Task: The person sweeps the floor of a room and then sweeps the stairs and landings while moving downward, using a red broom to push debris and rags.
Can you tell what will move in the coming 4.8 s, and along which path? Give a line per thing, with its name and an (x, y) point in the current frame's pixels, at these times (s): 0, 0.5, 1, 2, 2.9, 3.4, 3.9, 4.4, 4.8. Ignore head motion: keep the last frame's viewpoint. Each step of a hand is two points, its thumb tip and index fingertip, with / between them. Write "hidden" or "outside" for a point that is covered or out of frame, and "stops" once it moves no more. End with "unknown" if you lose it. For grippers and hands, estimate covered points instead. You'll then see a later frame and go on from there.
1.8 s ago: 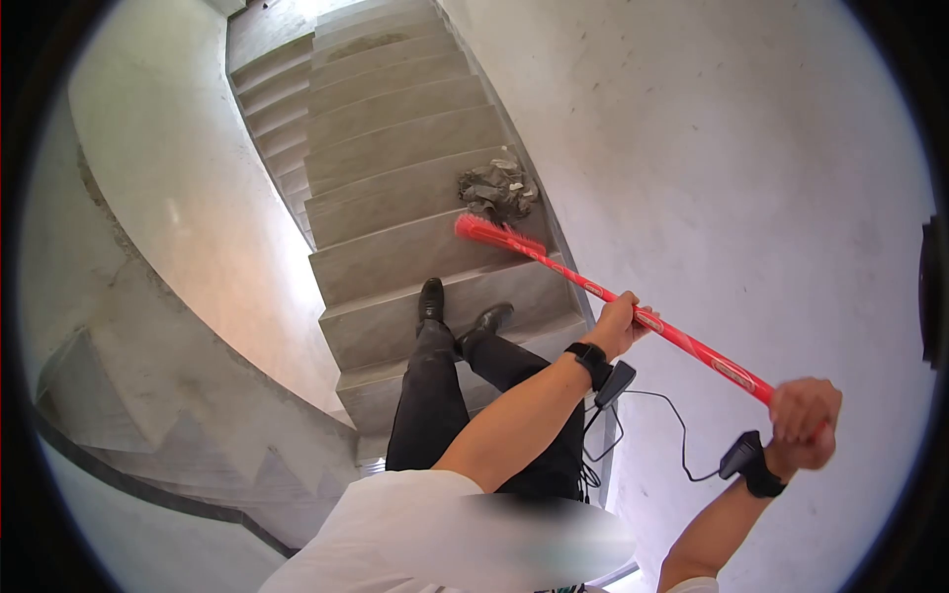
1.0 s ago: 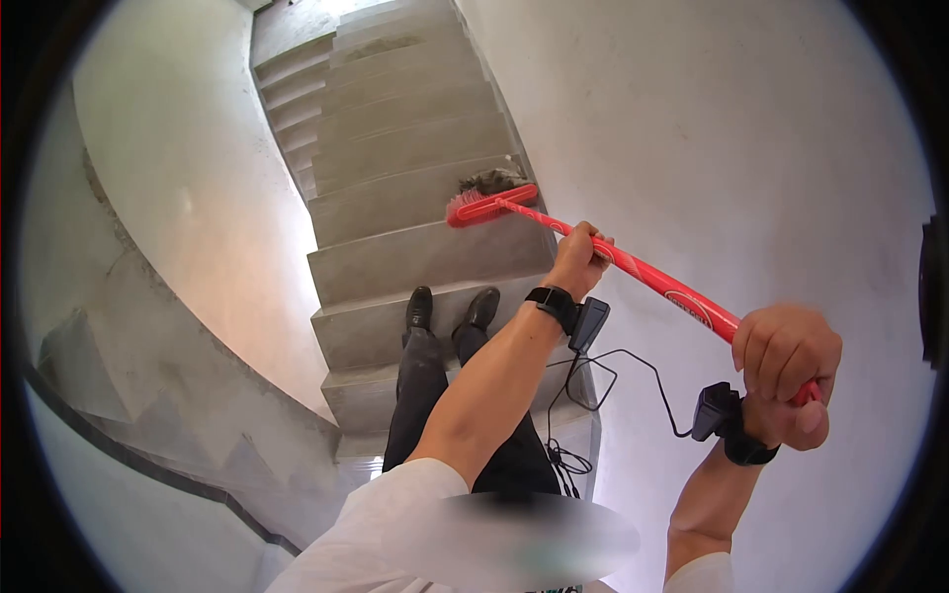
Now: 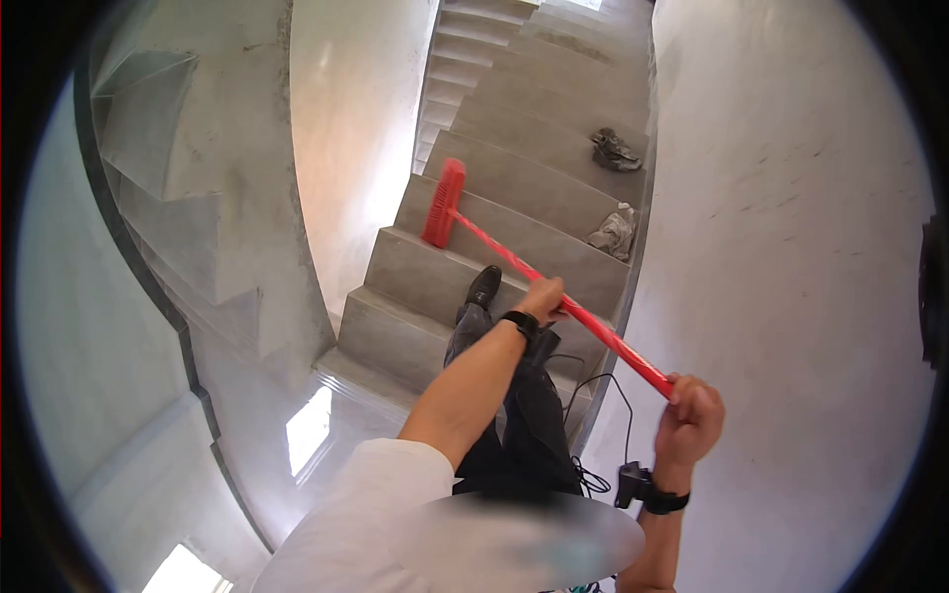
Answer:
red broom: (526, 270) (674, 316) (665, 267) (536, 129) (654, 155) (707, 203) (714, 195) (696, 156) (701, 205)
crumpled whitish rag: (614, 231) (614, 231) (614, 231) (614, 231) (623, 163) (665, 180) (668, 163) (667, 146) (666, 152)
left hand: (562, 282)/(568, 292) (706, 327)/(712, 341) (670, 272)/(669, 278) (577, 170)/(579, 179) (680, 213)/(683, 224) (694, 255)/(693, 255) (708, 247)/(706, 254) (690, 206)/(686, 206) (691, 257)/(691, 260)
right hand: (702, 392)/(693, 416) (874, 485)/(857, 504) (808, 480)/(803, 480) (683, 156)/(682, 180) (797, 172)/(808, 223) (853, 257)/(843, 280) (884, 292)/(869, 321) (817, 274)/(815, 293) (855, 267)/(842, 302)

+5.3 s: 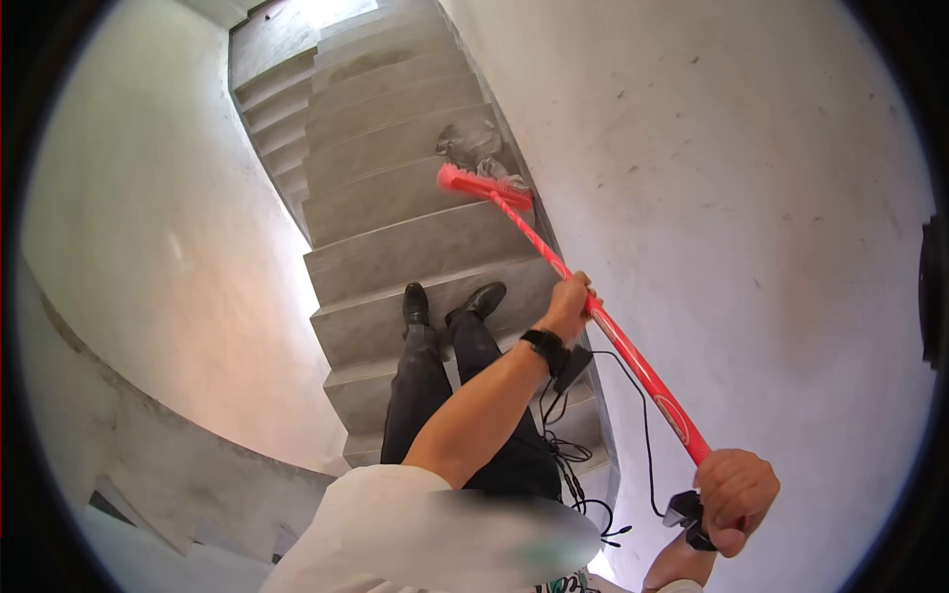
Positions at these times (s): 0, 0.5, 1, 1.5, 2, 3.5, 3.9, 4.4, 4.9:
red broom: (562, 270) (605, 259) (623, 240) (448, 118) (419, 113) (559, 181) (528, 143) (457, 70) (466, 73)
dark gray rag: (467, 144) (467, 144) (467, 144) (467, 144) (467, 144) (467, 144) (467, 144) (400, 28) (463, 121)
crumpled whitish rag: (501, 173) (568, 183) (514, 181) (514, 181) (514, 181) (514, 181) (521, 69) (416, 7) outside
left hand: (588, 280)/(589, 283) (578, 269)/(577, 273) (570, 237)/(567, 240) (425, 151)/(422, 152) (409, 145)/(405, 145) (528, 213)/(525, 218) (535, 197)/(532, 199) (507, 117)/(508, 121) (517, 116)/(516, 118)
right hand: (716, 539)/(724, 514) (682, 505)/(696, 490) (730, 453)/(720, 460) (614, 327)/(618, 352) (489, 318)/(523, 342) (591, 485)/(597, 488) (713, 263)/(718, 297) (558, 69)/(603, 128) outside/(570, 7)

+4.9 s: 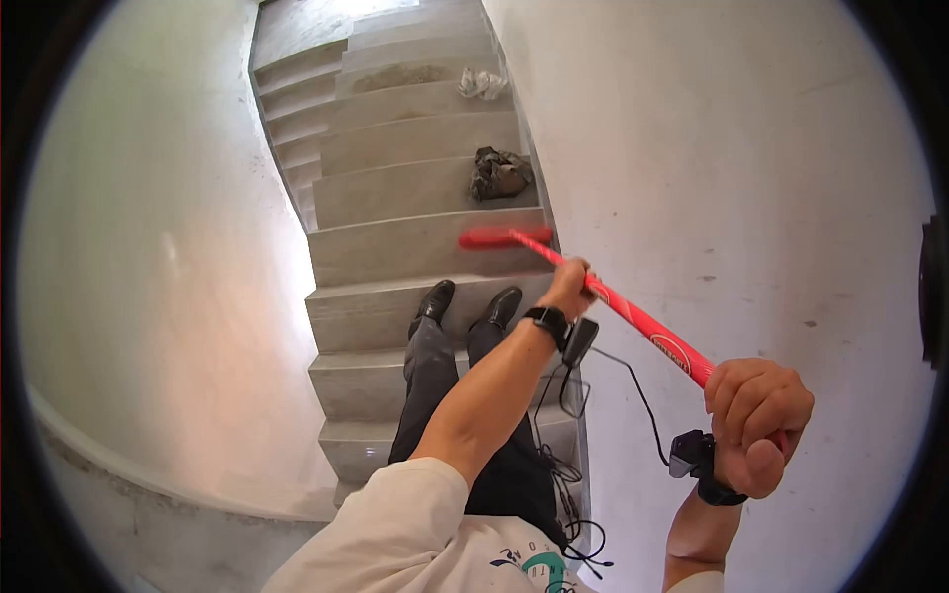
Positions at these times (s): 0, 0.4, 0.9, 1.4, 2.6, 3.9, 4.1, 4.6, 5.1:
red broom: (566, 265) (589, 284) (500, 292) (353, 305) (401, 226) (442, 118) (455, 92) (481, 89) (516, 74)
dark gray rag: (500, 173) (500, 173) (500, 173) (500, 173) (500, 173) (500, 173) (403, 92) (419, 47) (491, 113)
small pale scrap: (469, 83) (459, 90) (459, 59) stops
left hand: (589, 268)/(587, 271) (612, 262)/(615, 267) (542, 255)/(550, 263) (409, 279)/(418, 290) (505, 202)/(523, 212) (498, 126)/(513, 131) (509, 104)/(524, 112) (544, 119)/(551, 120) (571, 95)/(580, 100)
right hand: (772, 438)/(759, 439) (894, 346)/(865, 371) (871, 377)/(847, 408) (516, 369)/(527, 398) outside/(534, 592) (556, 46)/(589, 62) (612, 27)/(653, 59) outside outside

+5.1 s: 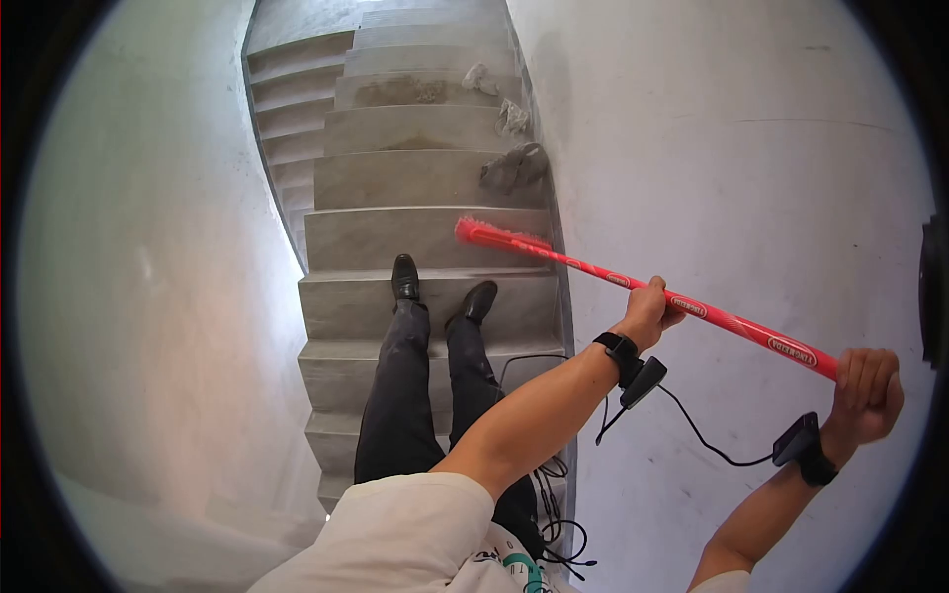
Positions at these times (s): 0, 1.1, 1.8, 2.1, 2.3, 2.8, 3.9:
red broom: (630, 283) (666, 291) (636, 324) (601, 321) (525, 298) (439, 295) (563, 177)
dark gray rag: (513, 169) (513, 169) (513, 169) (513, 169) (513, 169) (513, 169) (508, 139)
left hand: (661, 277)/(668, 288) (679, 285)/(682, 294) (643, 331)/(644, 341) (610, 321)/(608, 329) (538, 296)/(540, 306) (469, 277)/(478, 287) (586, 186)/(590, 186)
right hand: (894, 366)/(876, 390) (879, 402)/(861, 423) (825, 468)/(801, 489) (801, 440)/(781, 464) (754, 408)/(739, 431) (665, 364)/(658, 393) (718, 256)/(723, 273)

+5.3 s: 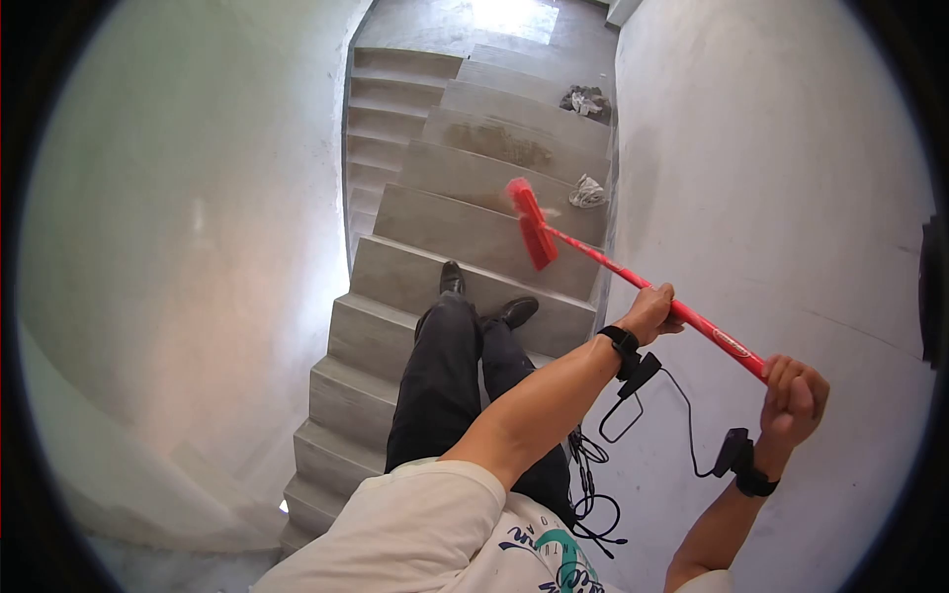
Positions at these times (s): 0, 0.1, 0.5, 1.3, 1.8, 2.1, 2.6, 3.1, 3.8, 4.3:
red broom: (639, 282) (662, 284) (659, 264) (689, 237) (695, 271) (713, 283) (713, 356) (666, 299) (618, 403) (629, 345)
left hand: (672, 290)/(678, 301) (695, 294)/(699, 306) (682, 285)/(686, 288) (705, 263)/(709, 272) (704, 301)/(707, 309) (705, 317)/(704, 326) (668, 379)/(667, 383) (613, 333)/(611, 334) (578, 420)/(571, 423) (574, 338)/(573, 339)
right hand: (801, 376)/(796, 403) (838, 386)/(826, 414) (861, 307)/(849, 335) (865, 289)/(857, 315) (875, 315)/(863, 344) (851, 433)/(827, 456) (788, 539)/(753, 558) (712, 522)/(661, 531) outside (483, 591)/(474, 577)

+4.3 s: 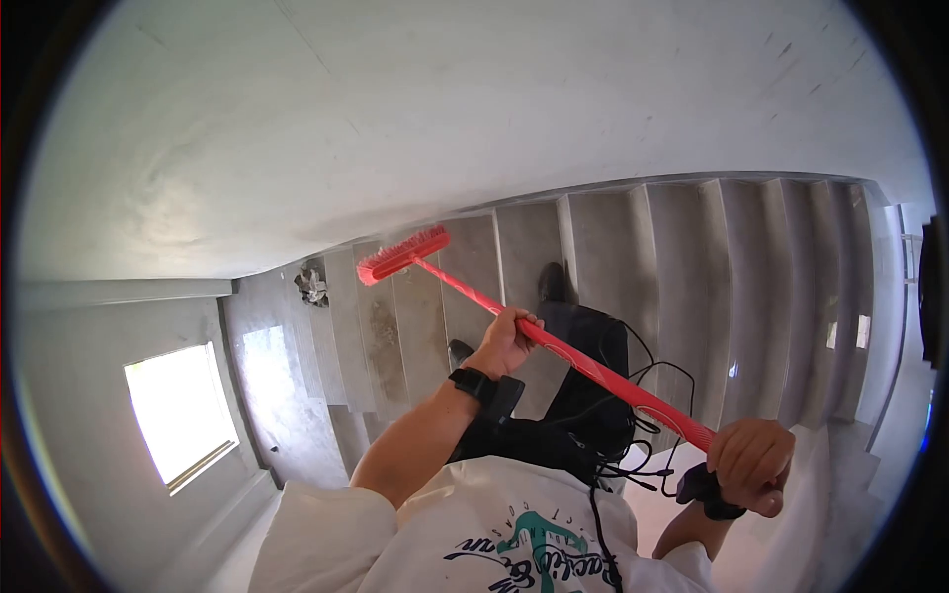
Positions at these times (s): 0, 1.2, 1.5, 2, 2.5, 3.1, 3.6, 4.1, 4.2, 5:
red broom: (500, 311) (432, 337) (414, 326) (371, 249) (347, 435) (395, 433) (400, 415) (340, 441) (331, 446) (351, 503)
left hand: (523, 311)/(524, 314) (487, 337)/(485, 340) (485, 294)/(491, 303) (431, 241)/(442, 248) unknown
right hand: (746, 511)/(744, 493) (597, 519)/(597, 525) (703, 580)/(709, 517) (111, 233)/(150, 240) (187, 342)/(220, 330) (190, 348)/(224, 331) (241, 376)/(252, 343) (207, 437)/(230, 422) (180, 448)/(199, 423) (211, 459)/(234, 456)

